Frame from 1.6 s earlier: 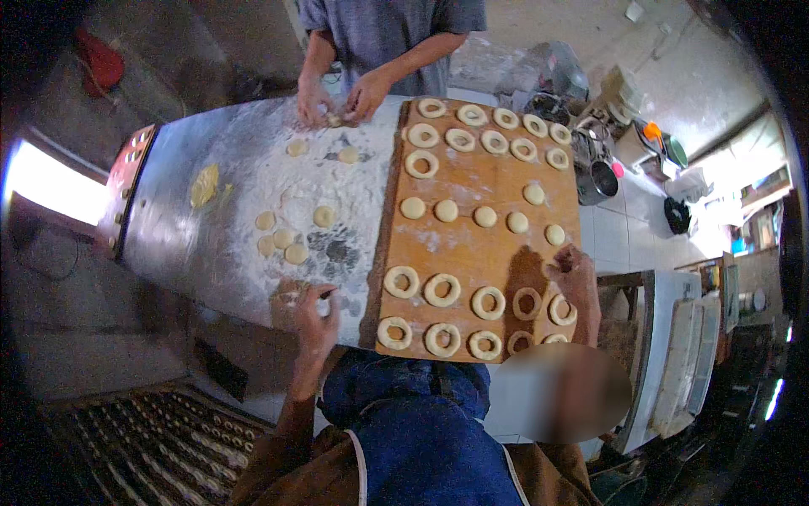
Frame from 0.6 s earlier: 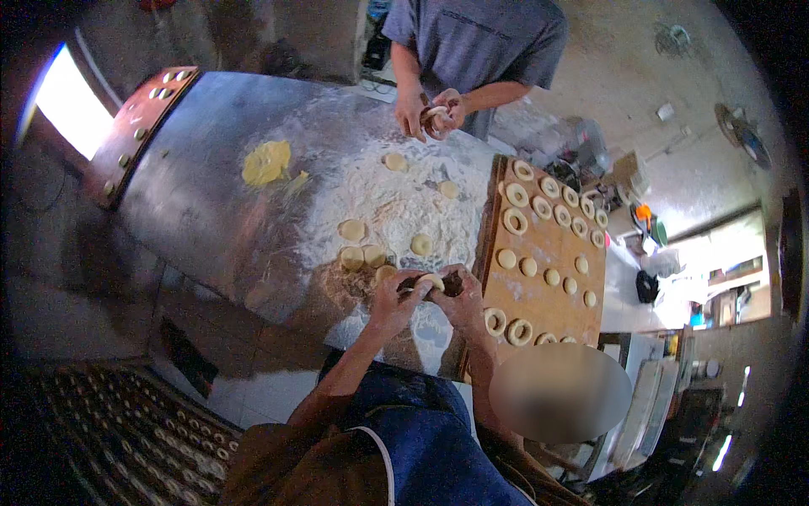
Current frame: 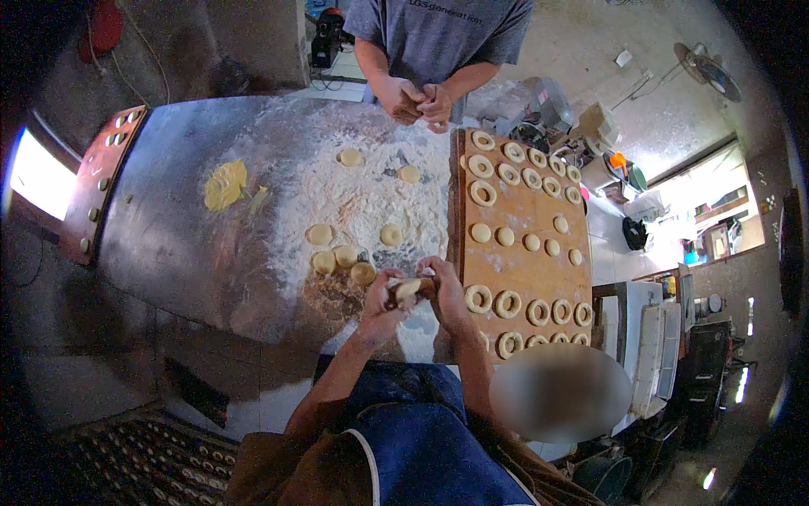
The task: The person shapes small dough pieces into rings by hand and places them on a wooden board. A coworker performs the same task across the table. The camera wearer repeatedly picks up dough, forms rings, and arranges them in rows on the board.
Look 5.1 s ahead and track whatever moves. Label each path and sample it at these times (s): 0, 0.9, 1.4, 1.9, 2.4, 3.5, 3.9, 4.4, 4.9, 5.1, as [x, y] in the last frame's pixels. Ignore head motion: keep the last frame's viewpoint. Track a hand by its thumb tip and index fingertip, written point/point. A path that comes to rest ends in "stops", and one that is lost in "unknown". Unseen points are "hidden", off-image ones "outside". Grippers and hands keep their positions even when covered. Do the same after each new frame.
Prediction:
dough piece: [408, 290] [457, 299] [492, 306] [495, 299] [475, 263] stops
dough piece: [506, 237] [506, 237] [506, 237] [506, 237] [506, 237] [425, 220] [409, 242] [418, 252] [459, 254] [465, 257]
dough piece: [480, 233] [480, 233] [480, 233] [480, 233] [480, 233] [348, 231] [360, 241] stops
left hand: [403, 298]/[396, 276] [454, 268]/[453, 280] [469, 280]/[473, 282] [473, 278]/[485, 285] [442, 242]/[432, 244] [362, 241]/[357, 225] [410, 250]/[401, 240] [418, 252]/[415, 236] [449, 252]/[441, 252] [447, 239]/[451, 249]
right hand: [427, 268]/[417, 271] [461, 283]/[459, 300] [507, 297]/[485, 297] [511, 295]/[499, 306] [485, 262]/[495, 244] [421, 227]/[423, 218] [418, 246]/[434, 232] [417, 262]/[429, 234] [470, 236]/[451, 253] [479, 238]/[465, 260]

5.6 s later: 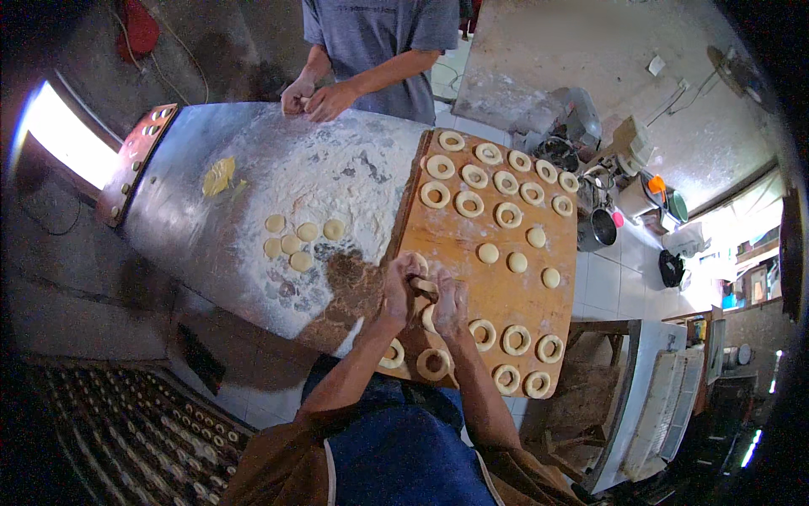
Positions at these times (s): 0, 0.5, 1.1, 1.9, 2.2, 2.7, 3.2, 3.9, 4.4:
dough piece: [425, 286] [444, 295] [452, 275] stops
dough piece: [488, 253] [488, 253] [488, 253] [386, 239] [374, 232] [340, 252] [345, 264] [414, 280] [450, 301]
left hand: [406, 265]/[417, 264] [434, 269]/[434, 276] [436, 254]/[427, 255] [355, 269]/[349, 263] [335, 262]/[330, 254] [341, 257]/[342, 250] [340, 280]/[348, 249] [391, 248]/[404, 257] [419, 263]/[432, 272]
right hand: [442, 269]/[424, 285] [455, 282]/[445, 302] [474, 287]/[491, 263] [391, 246]/[397, 230] [381, 233]/[386, 228] [346, 260]/[364, 240] [360, 257]/[360, 245] [428, 255]/[415, 274] [462, 282]/[449, 293]

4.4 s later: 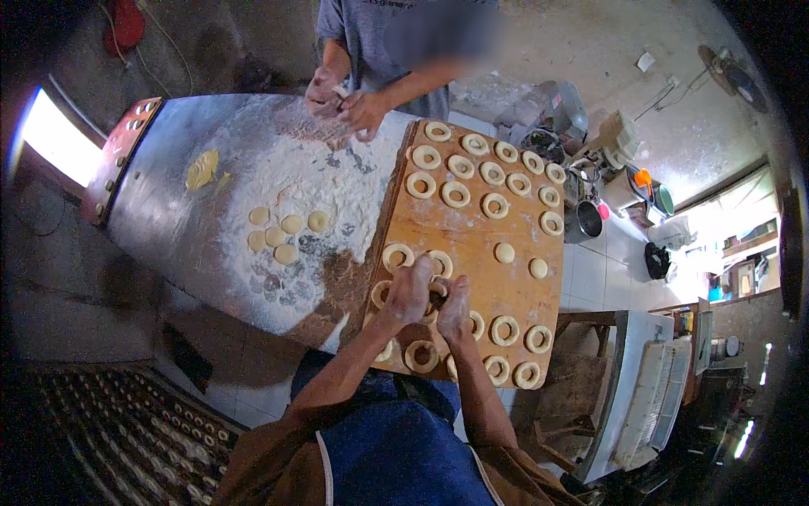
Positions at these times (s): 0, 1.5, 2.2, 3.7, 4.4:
dough piece: [436, 292] [474, 278] stops
dough piece: [319, 221] [319, 221] [330, 236] [309, 259] [333, 278]
left hand: [404, 255]/[417, 264] [382, 266]/[377, 255] [333, 244]/[322, 226] [296, 243]/[308, 244] [329, 250]/[342, 265]
right hand: [448, 273]/[435, 285] [479, 303]/[482, 281] [358, 267]/[367, 245] [333, 243]/[322, 260] [347, 273]/[348, 275]

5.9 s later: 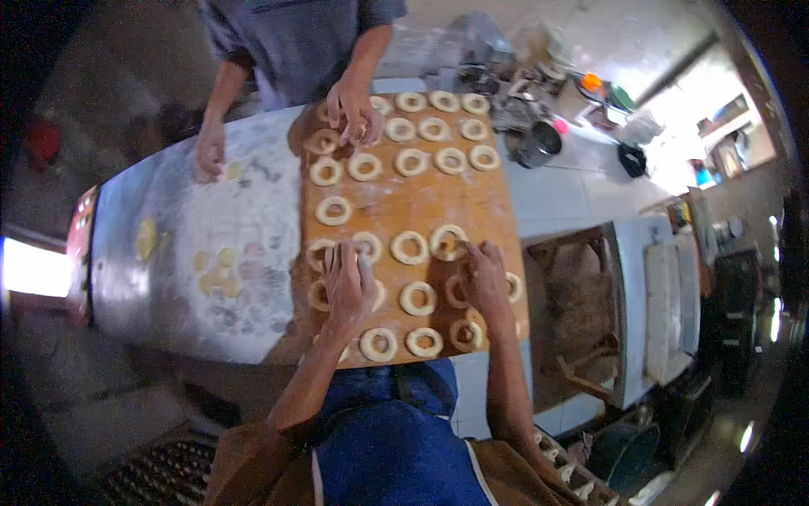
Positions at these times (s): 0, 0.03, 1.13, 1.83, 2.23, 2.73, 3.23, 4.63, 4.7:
dough piece: [231, 287] [231, 287] [262, 280] [247, 285] [269, 281] [306, 284] [385, 284] [495, 235] [491, 234]
left hand: [369, 254]/[367, 248] [353, 262]/[350, 257] [254, 286]/[254, 279] [229, 291]/[230, 274] [252, 266]/[263, 268] [290, 262]/[304, 268] [364, 256]/[374, 260] [488, 220]/[478, 207] [471, 228]/[465, 213]
right hand: [467, 271]/[468, 243] [468, 273]/[466, 247] [265, 287]/[267, 273] [271, 263]/[269, 271] [275, 259]/[276, 277] [317, 266]/[320, 287] [393, 269]/[383, 276] [500, 234]/[511, 227] [501, 233]/[511, 227]

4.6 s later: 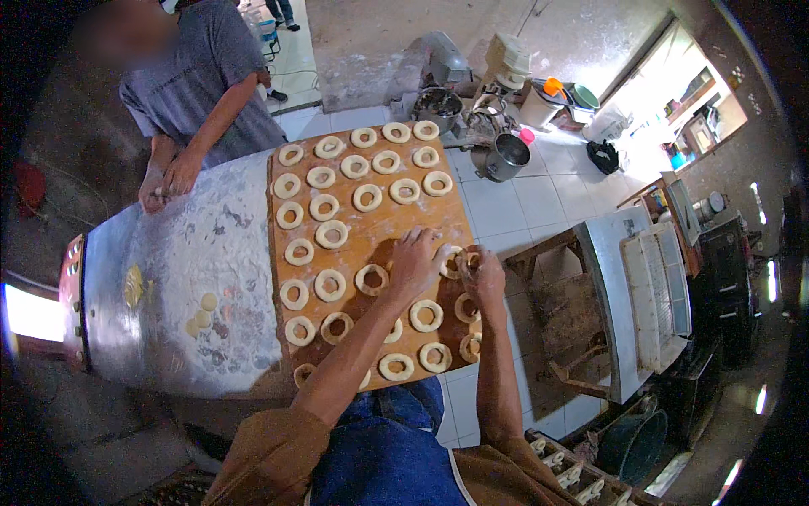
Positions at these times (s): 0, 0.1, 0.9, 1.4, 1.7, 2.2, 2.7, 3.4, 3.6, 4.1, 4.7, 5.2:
dough piece: [192, 328] [192, 328] [209, 334] [216, 336] [212, 341] [250, 335] [283, 327] [357, 314] [378, 302] [405, 276] [408, 227] [408, 227]
left hand: [443, 249]/[433, 237] [427, 259]/[420, 245] [208, 337]/[203, 330] [218, 342]/[216, 334] [209, 340]/[201, 330] [232, 321]/[235, 318] [262, 304]/[279, 312] [337, 289]/[347, 293] [361, 280]/[367, 285] [392, 254]/[395, 267] [338, 250]/[330, 241] [210, 309]/[200, 306]
right hand: [461, 259]/[472, 250] [462, 258]/[472, 250] [259, 330]/[257, 314] [219, 342]/[222, 319] [215, 351]/[212, 321] [246, 309]/[254, 335] [277, 311]/[289, 327] [356, 302]/[355, 311] [378, 293]/[372, 301] [411, 263]/[406, 277] [432, 233]/[442, 214] [413, 245]/[417, 225]

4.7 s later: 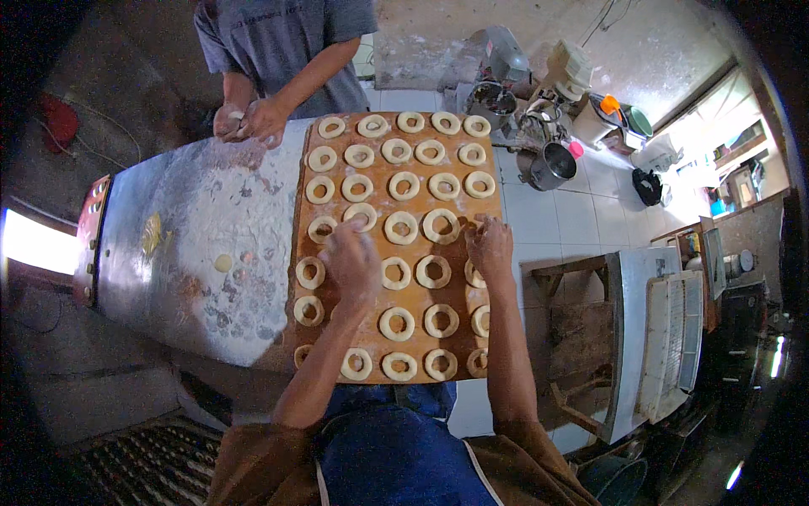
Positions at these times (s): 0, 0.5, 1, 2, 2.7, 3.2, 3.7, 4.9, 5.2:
wooden board: [399, 243] [399, 243] [399, 243] [399, 243] [399, 243] [399, 243] [399, 243] [396, 238] [383, 252]
dough piece: [310, 272] [310, 272] [310, 272] [310, 272] [310, 272] [310, 272] [310, 272] [300, 260] [278, 274]
dough piece: [347, 271] [347, 271] [347, 271] [347, 271] [347, 271] [347, 271] [347, 271] [341, 259] [322, 275]
dough piece: [394, 273] [394, 273] [394, 273] [394, 273] [394, 273] [394, 273] [394, 273] [388, 266] [372, 288]
dough piece: [434, 272] [434, 272] [434, 272] [434, 272] [434, 272] [434, 272] [434, 272] [433, 266] [425, 291]
dough piece: [477, 272] [477, 272] [477, 272] [477, 272] [477, 272] [477, 272] [477, 272] [485, 269] [487, 299]
dough piece: [224, 263] [222, 266] [235, 283] [235, 295] [256, 317] [234, 318] [232, 293] stops
left hand: [364, 236]/[357, 225] [222, 271]/[213, 266] [236, 291]/[237, 282] [225, 289]/[227, 283] [244, 295]/[256, 305] [235, 308]/[239, 298] [232, 313]/[231, 306] [269, 359]/[286, 345] [245, 386]/[260, 367]
right hand: [465, 235]/[478, 217] [443, 244]/[450, 225] [251, 292]/[253, 272] [247, 271]/[245, 296] [238, 313]/[252, 319] [217, 317]/[220, 316] [325, 353]/[337, 334] [512, 332]/[509, 299] [513, 368]/[518, 320]

